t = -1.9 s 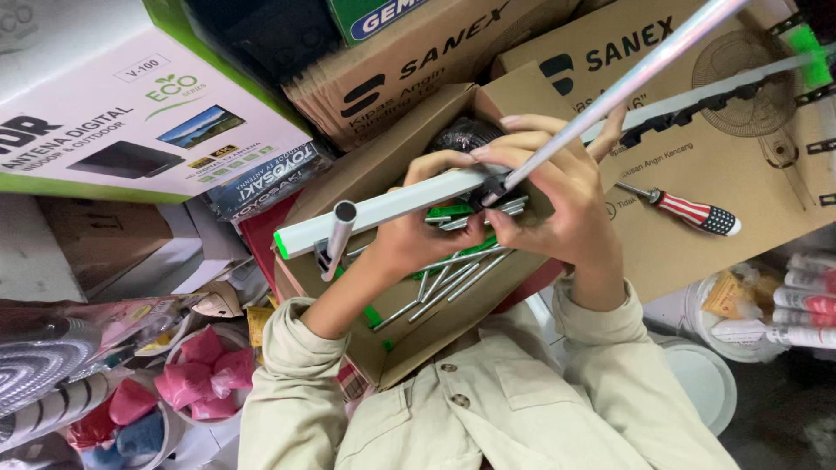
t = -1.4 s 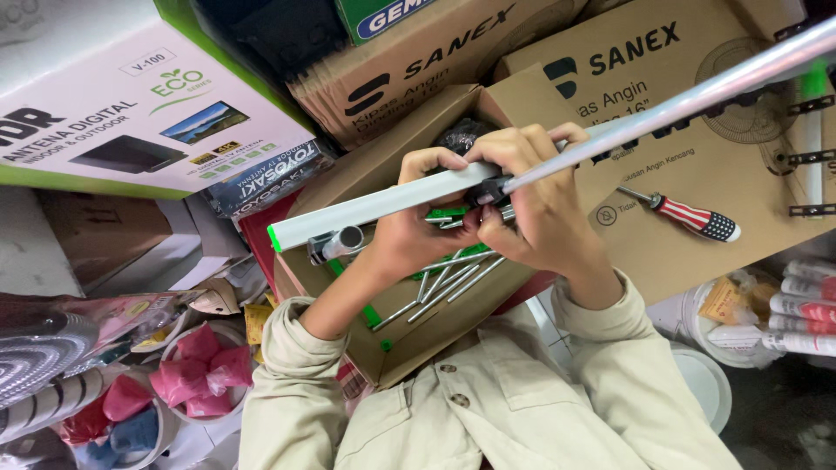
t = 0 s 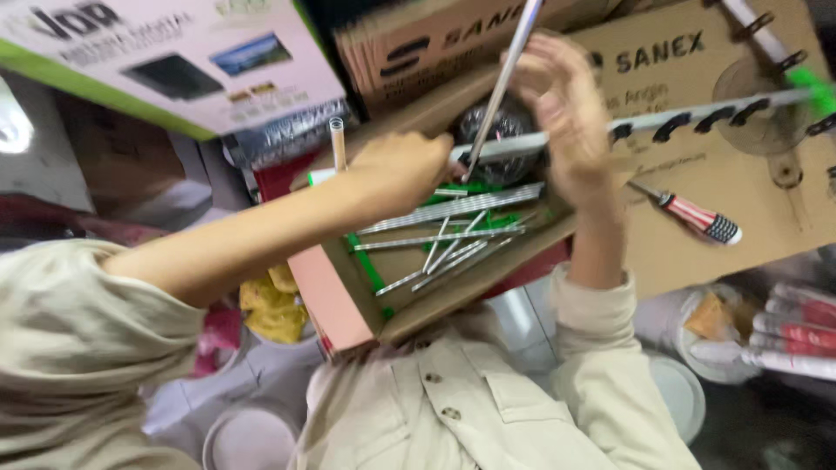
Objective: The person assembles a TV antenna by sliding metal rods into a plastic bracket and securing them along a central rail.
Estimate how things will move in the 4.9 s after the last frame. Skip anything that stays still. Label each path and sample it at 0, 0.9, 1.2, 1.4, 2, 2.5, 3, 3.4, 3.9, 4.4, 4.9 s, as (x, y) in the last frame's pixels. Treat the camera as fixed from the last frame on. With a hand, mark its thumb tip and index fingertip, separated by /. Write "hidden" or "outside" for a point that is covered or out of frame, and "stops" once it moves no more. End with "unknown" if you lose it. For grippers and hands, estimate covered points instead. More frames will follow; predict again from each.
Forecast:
antenna rail with black brackets and green ends: (581, 133) (555, 147) (536, 137) (536, 133) (546, 149) (548, 144) (562, 149) (565, 150) (561, 145) (562, 144) (551, 144)
long silver metal rod: (504, 78) (553, 104) (538, 96) (533, 95) (535, 110) (545, 119) (550, 114) (556, 116) (553, 106) (581, 95) (609, 113)
left hand: (458, 171)/(440, 164) (459, 191)/(474, 163) (501, 170)/(463, 172) (500, 168)/(459, 162) (469, 194)/(451, 182) (496, 197)/(460, 168) (495, 205)/(460, 170) (494, 193)/(462, 169) (468, 172)/(470, 157) (473, 172)/(476, 163) (464, 172)/(472, 166)
right hand: (544, 99)/(534, 43) (560, 87)/(562, 71) (538, 100)/(536, 91) (523, 97)/(530, 93) (503, 119)/(522, 120) (489, 187)/(506, 153) (488, 184)/(504, 151) (490, 188)/(508, 158) (591, 148)/(578, 72) (638, 32)/(628, 80) (698, 68)/(660, 98)

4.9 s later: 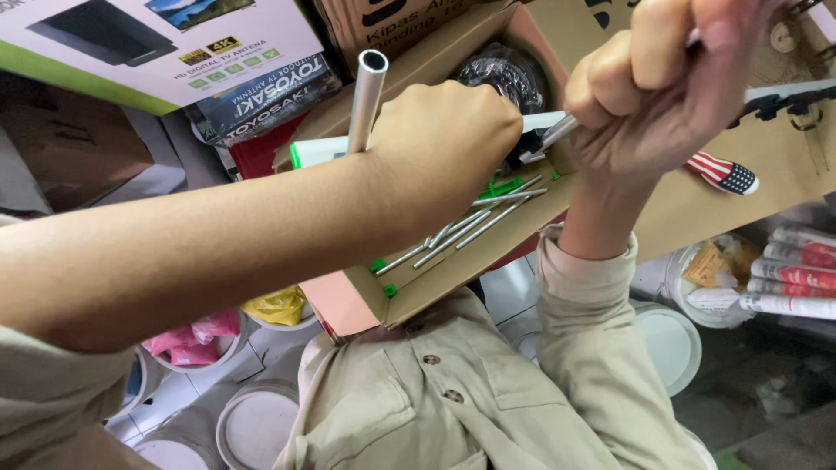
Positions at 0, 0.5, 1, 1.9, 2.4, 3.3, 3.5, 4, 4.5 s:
antenna rail with black brackets and green ends: (559, 120) (578, 126) (580, 136) (620, 140) (603, 152) (592, 140) (583, 136) stops
long silver metal rod: (634, 78) (594, 70) (595, 76) (642, 55) (676, 62) (714, 155) (633, 90) (602, 77) (674, 91)
left hand: (456, 161)/(465, 153) (459, 166)/(457, 165) (455, 176)/(458, 174) (460, 157)/(459, 155) (437, 178)/(433, 168) (479, 197)/(467, 157) (482, 209)/(474, 148) (500, 207)/(465, 158) (494, 181)/(467, 151)
right hand: (755, 11)/(704, 56) (670, 2)/(625, 50) (675, 17)/(617, 69) (718, 21)/(641, 40) outside/(712, 17) (535, 167)/(556, 151) (526, 185)/(548, 157) (500, 179)/(530, 140) (494, 168)/(535, 147)

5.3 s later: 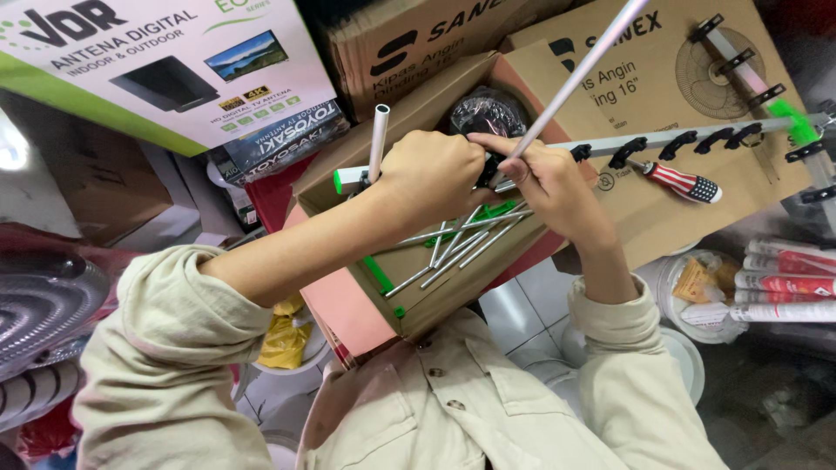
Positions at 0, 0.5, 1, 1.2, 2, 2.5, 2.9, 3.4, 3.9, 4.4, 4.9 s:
antenna rail with black brackets and green ends: (567, 150) (573, 153) (585, 159) (586, 161) (619, 128) (605, 133) (604, 129) (604, 132) (608, 136) (608, 135) (613, 143)
long silver metal rod: (568, 89) (545, 91) (564, 89) (565, 110) (577, 89) (572, 93) (599, 86) (620, 92) (637, 93) (639, 97) (614, 108)
left hand: (487, 205)/(451, 179) (479, 212)/(458, 169) (469, 204)/(453, 183) (462, 199)/(452, 185) (491, 243)/(485, 222) (481, 87)/(496, 142) (500, 96)/(495, 150) (494, 103)/(491, 155) (502, 102)/(497, 155) (521, 93)/(514, 151) (516, 97)/(507, 157)
right hand: (500, 159)/(481, 134) (548, 136)/(524, 80) (597, 35)/(568, 56) (581, 76)/(562, 84) (577, 94)/(535, 109) (589, 94)/(554, 84) outside (683, 52)/(655, 50) (644, 65)/(652, 58) (636, 82)/(637, 76) (621, 87)/(608, 84)

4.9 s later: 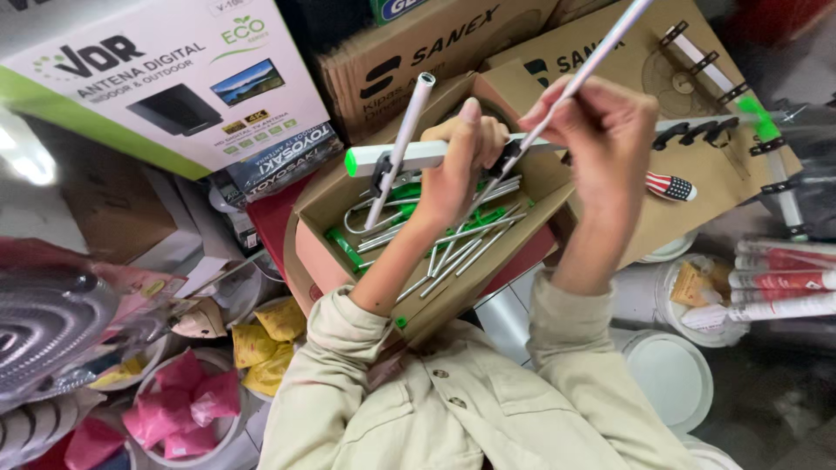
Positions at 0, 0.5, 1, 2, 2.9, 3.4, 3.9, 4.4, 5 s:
antenna rail with black brackets and green ends: (559, 140) (553, 150) (547, 149) (551, 150) (551, 147) (550, 146) (540, 144) (543, 137) (534, 130)
long silver metal rod: (555, 110) (553, 120) (564, 126) (575, 117) (538, 115) (531, 116) (522, 122) (492, 117) (340, 114)
left hand: (470, 107)/(470, 161) (465, 119)/(461, 168) (469, 128)/(466, 175) (463, 136)/(467, 182) (444, 130)/(448, 179) (436, 129)/(441, 179) (437, 125)/(443, 175) (418, 113)/(422, 164) (274, 158)/(304, 204)
right hand: (557, 90)/(548, 90) (579, 102)/(550, 72) (568, 119)/(560, 103) (562, 121)/(553, 118) (512, 142)/(507, 131) (504, 144)/(505, 129) (537, 144)/(537, 123) (713, 111)/(683, 96) (727, 88)/(704, 68)

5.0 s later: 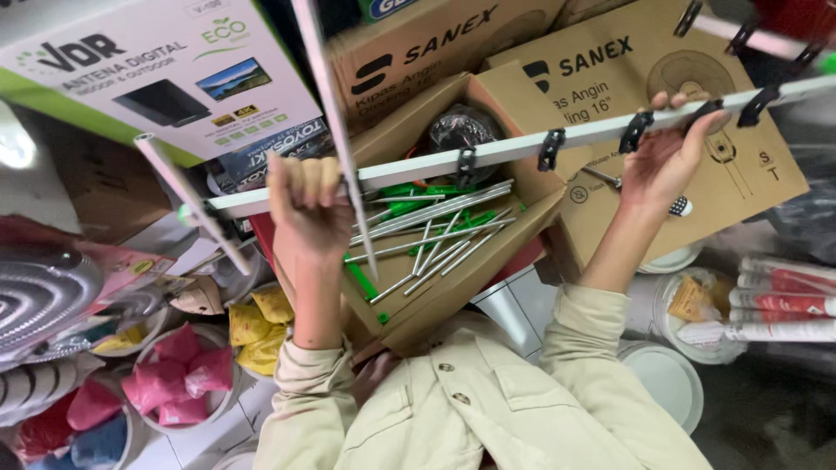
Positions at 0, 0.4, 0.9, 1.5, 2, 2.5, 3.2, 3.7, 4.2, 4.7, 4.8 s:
antenna rail with black brackets and green ends: (522, 148) (498, 154) (485, 153) (458, 150) (443, 154) (443, 151) (440, 145) (442, 153) (452, 149) (450, 157) (452, 156)
long silver metal rod: (334, 117) (362, 127) (386, 123) (376, 123) (368, 149) (351, 152) (345, 142) (356, 141) (354, 132) (354, 139) (354, 140)
long silver metal rod: hidden hidden hidden hidden hidden hidden hidden hidden (549, 103) (508, 91) (506, 93)
left hand: (265, 157)/(292, 202) (284, 165)/(314, 199) (348, 177)/(377, 156) (354, 181)/(375, 147) (388, 228)/(377, 180) (418, 155)/(425, 129) (413, 151)/(422, 120) (421, 158)/(429, 126) (413, 159)/(419, 111) (463, 204)/(420, 130) (463, 203)/(425, 137)
right hand: (720, 119)/(699, 97) (661, 126)/(643, 115) (658, 118)/(638, 108) (485, 159)/(505, 119) (487, 151)/(497, 127) (469, 215)/(476, 201) (451, 242)/(444, 237) (492, 243)/(482, 229) (485, 170)/(489, 162) (468, 164)/(469, 160) (464, 162)/(468, 156)

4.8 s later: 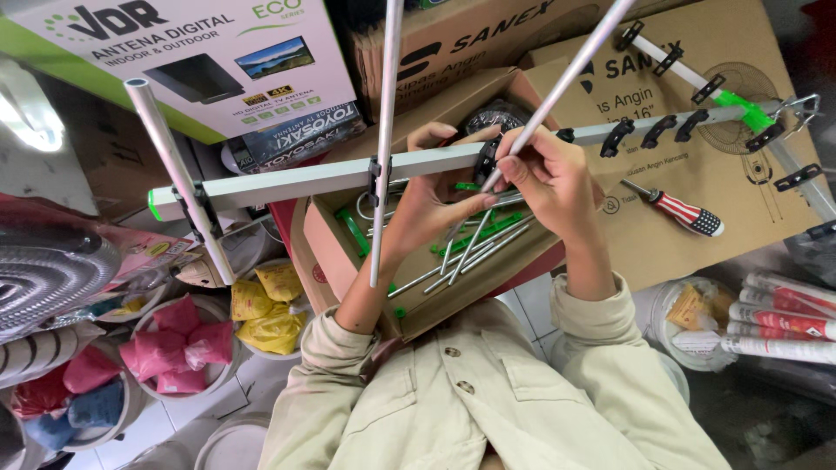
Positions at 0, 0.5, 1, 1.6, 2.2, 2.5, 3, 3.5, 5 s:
long silver metal rod: (385, 128) (387, 126) (393, 115) (410, 116) (424, 110) (392, 116) (382, 116) (382, 105) (389, 113)
long silver metal rod: (555, 94) (529, 87) (555, 82) (585, 81) (620, 89) (555, 77) (536, 74) (519, 77) (529, 89)
left hand: (492, 204)/(461, 131) (493, 191)/(455, 141) (490, 184)/(454, 144) (498, 194)/(463, 139) (488, 187)/(464, 140) (489, 183)/(456, 138) (482, 186)/(450, 136) (447, 148)/(456, 127) (459, 149)/(455, 131)
right hand: (501, 163)/(504, 156) (490, 160)/(499, 134) (486, 160)/(503, 138) (499, 149)/(517, 134) (494, 142)/(478, 134) (494, 122)/(470, 130) (484, 108)/(460, 123) (569, 61)/(514, 20) (497, 97)/(497, 96)

